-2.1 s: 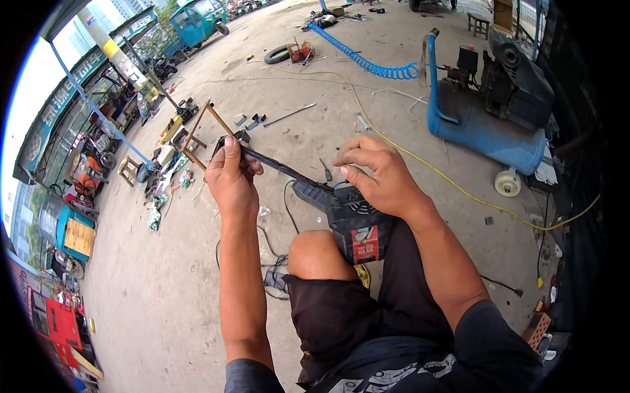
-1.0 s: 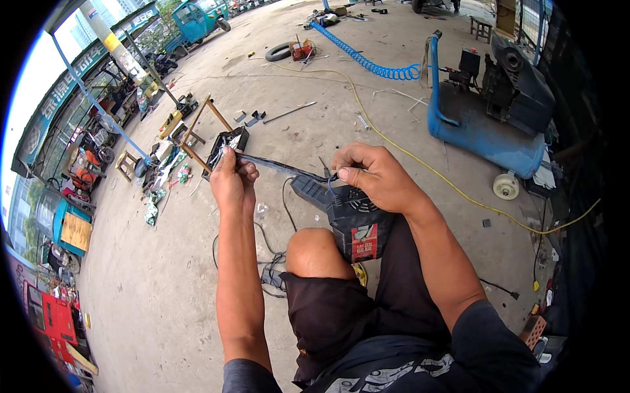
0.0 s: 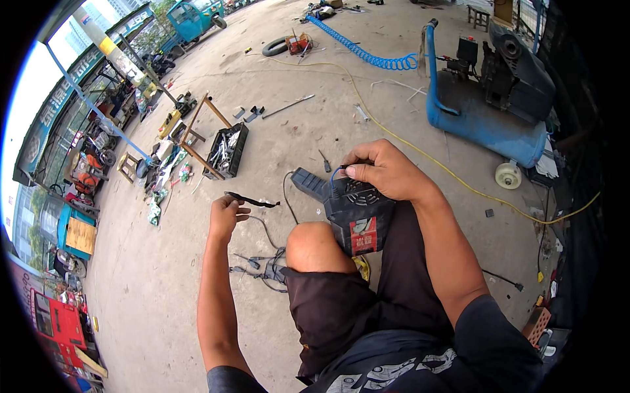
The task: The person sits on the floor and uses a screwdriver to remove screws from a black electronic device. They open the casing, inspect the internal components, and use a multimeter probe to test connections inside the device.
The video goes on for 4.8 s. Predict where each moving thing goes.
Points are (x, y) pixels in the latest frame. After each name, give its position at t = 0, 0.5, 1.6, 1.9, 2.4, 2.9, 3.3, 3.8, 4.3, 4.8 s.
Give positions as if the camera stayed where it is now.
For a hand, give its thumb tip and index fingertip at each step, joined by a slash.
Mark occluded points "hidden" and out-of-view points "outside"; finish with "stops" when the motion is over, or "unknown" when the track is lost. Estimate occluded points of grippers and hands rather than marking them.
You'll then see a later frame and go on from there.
strip of black electrical tape: (253, 201) (251, 262) hidden hidden hidden hidden hidden hidden hidden hidden
left hand: (235, 201)/(242, 200) (249, 253)/(240, 259) (325, 187)/(327, 182) (339, 180)/(336, 188) (333, 183)/(335, 186) (338, 197)/(336, 190) (340, 200)/(338, 193) stops
right hand: (345, 173)/(342, 170) (358, 175)/(348, 168) (358, 174)/(360, 167) (363, 173)/(367, 167) (358, 170)/(359, 166) (353, 182)/(350, 177) (355, 187)/(357, 174) (348, 190)/(352, 180) (352, 179)/(349, 176) (348, 187)/(332, 179)

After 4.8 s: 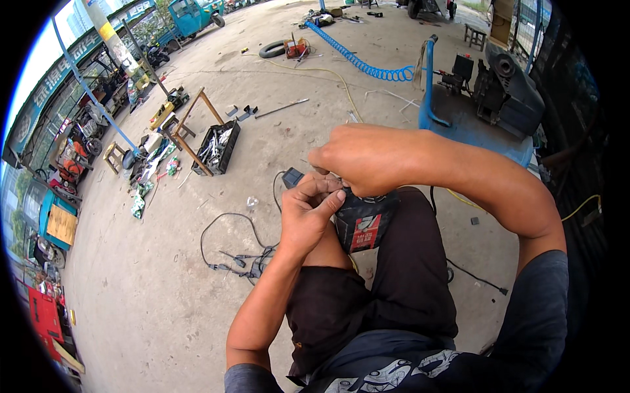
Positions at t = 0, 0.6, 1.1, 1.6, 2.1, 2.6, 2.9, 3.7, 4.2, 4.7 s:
left hand: (342, 195)/(342, 189) (343, 196)/(342, 188) (343, 198)/(346, 187) (341, 199)/(345, 189) (341, 200)/(344, 193) (342, 206)/(343, 190) (364, 224)/(352, 188) (363, 226)/(355, 191) (365, 221)/(354, 188) (366, 224)/(350, 188)
right hand: (353, 181)/(338, 172) (346, 191)/(338, 182) (353, 180)/(360, 170) (357, 183)/(358, 176) (354, 190)/(356, 181) (350, 188)/(361, 178) (353, 184)/(364, 176) (364, 203)/(361, 190) (362, 199)/(364, 191) (360, 191)/(362, 180)

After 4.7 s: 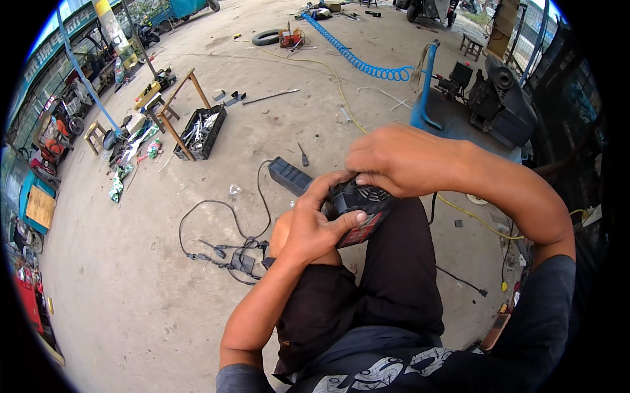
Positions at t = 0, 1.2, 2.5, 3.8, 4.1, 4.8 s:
right hand: (363, 184)/(365, 172) (355, 186)/(370, 180) (353, 180)/(371, 182) (374, 189)/(375, 179) (361, 186)/(374, 185) (371, 189)/(365, 178)

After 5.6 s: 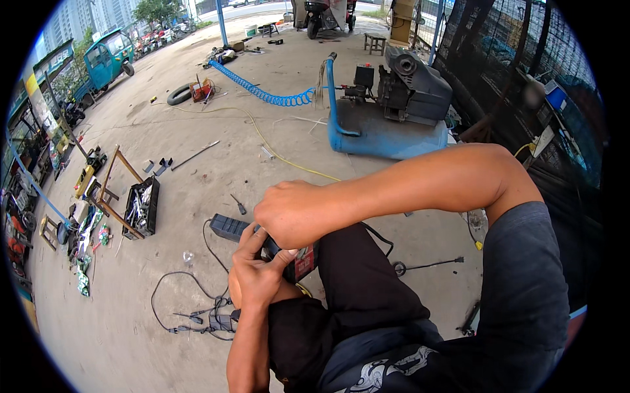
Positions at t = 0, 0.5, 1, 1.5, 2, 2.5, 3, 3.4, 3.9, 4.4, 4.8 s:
black battery charger with red label and cord: (291, 253) (290, 252) (292, 247) (289, 245) (250, 213) (203, 182) (204, 144) (184, 172) (170, 186) (172, 177) (175, 175)
left hand: (298, 250)/(278, 223) (290, 249)/(270, 220) (287, 247)/(267, 220) (301, 253)/(263, 220) (279, 227)/(242, 179) (233, 202)/(224, 164) (213, 194)/(170, 164) (208, 181)/(205, 173) (193, 192)/(190, 185) (201, 189)/(195, 179) (203, 190)/(195, 178)
right hand: (289, 237)/(287, 228) (268, 228)/(279, 219) (273, 219)/(278, 209) (279, 221)/(285, 207) (301, 188)/(303, 184) (271, 133)/(271, 160) (240, 136)/(235, 144) (234, 170)/(229, 166) (240, 215)/(244, 219) (237, 213)/(240, 227) (237, 211)/(243, 222)

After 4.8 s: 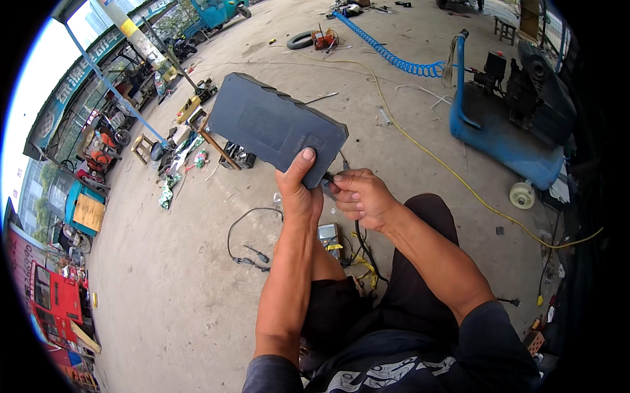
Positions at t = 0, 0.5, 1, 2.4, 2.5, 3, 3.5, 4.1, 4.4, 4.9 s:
black battery charger with red label and cord: (278, 128) (285, 126) (283, 138) (283, 129) (285, 127) (291, 130) (286, 140) (290, 136) (290, 138) (303, 148)
left hand: (304, 150)/(300, 133) (306, 147)/(309, 133) (295, 141)/(300, 132) (298, 144)/(306, 128) (303, 146)/(308, 131) (323, 146)/(317, 138) (302, 145)/(312, 143) (309, 145)/(315, 139) (314, 145)/(317, 140) (289, 146)/(313, 138)
right hand: (334, 177)/(337, 190) (338, 172)/(340, 183) (342, 172)/(347, 173) (344, 172)/(339, 184) (341, 175)/(338, 190) (347, 191)/(351, 191) (337, 174)/(337, 194) (336, 177)/(345, 190) (341, 182)/(350, 188) (345, 170)/(354, 174)

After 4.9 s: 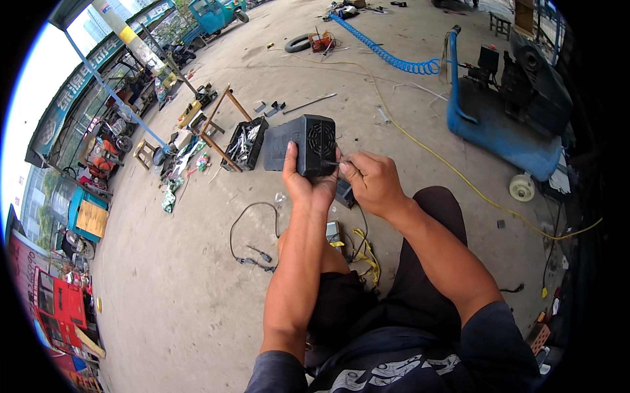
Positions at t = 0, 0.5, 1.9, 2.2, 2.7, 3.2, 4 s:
black battery charger with red label and cord: (301, 144) (318, 148) (359, 180) (369, 200) (366, 217) (377, 214) (378, 214)
left hand: (288, 144)/(311, 136) (295, 155)/(328, 141) (336, 191)/(393, 202) (364, 233)/(353, 222) (389, 235)/(332, 173) (399, 219)/(347, 163) (396, 219)/(355, 167)
right hand: (342, 164)/(350, 168) (346, 145)/(351, 148) (376, 193)/(347, 145) (386, 207)/(354, 153) (387, 181)/(390, 142) (400, 163)/(392, 148) (389, 159)/(386, 160)

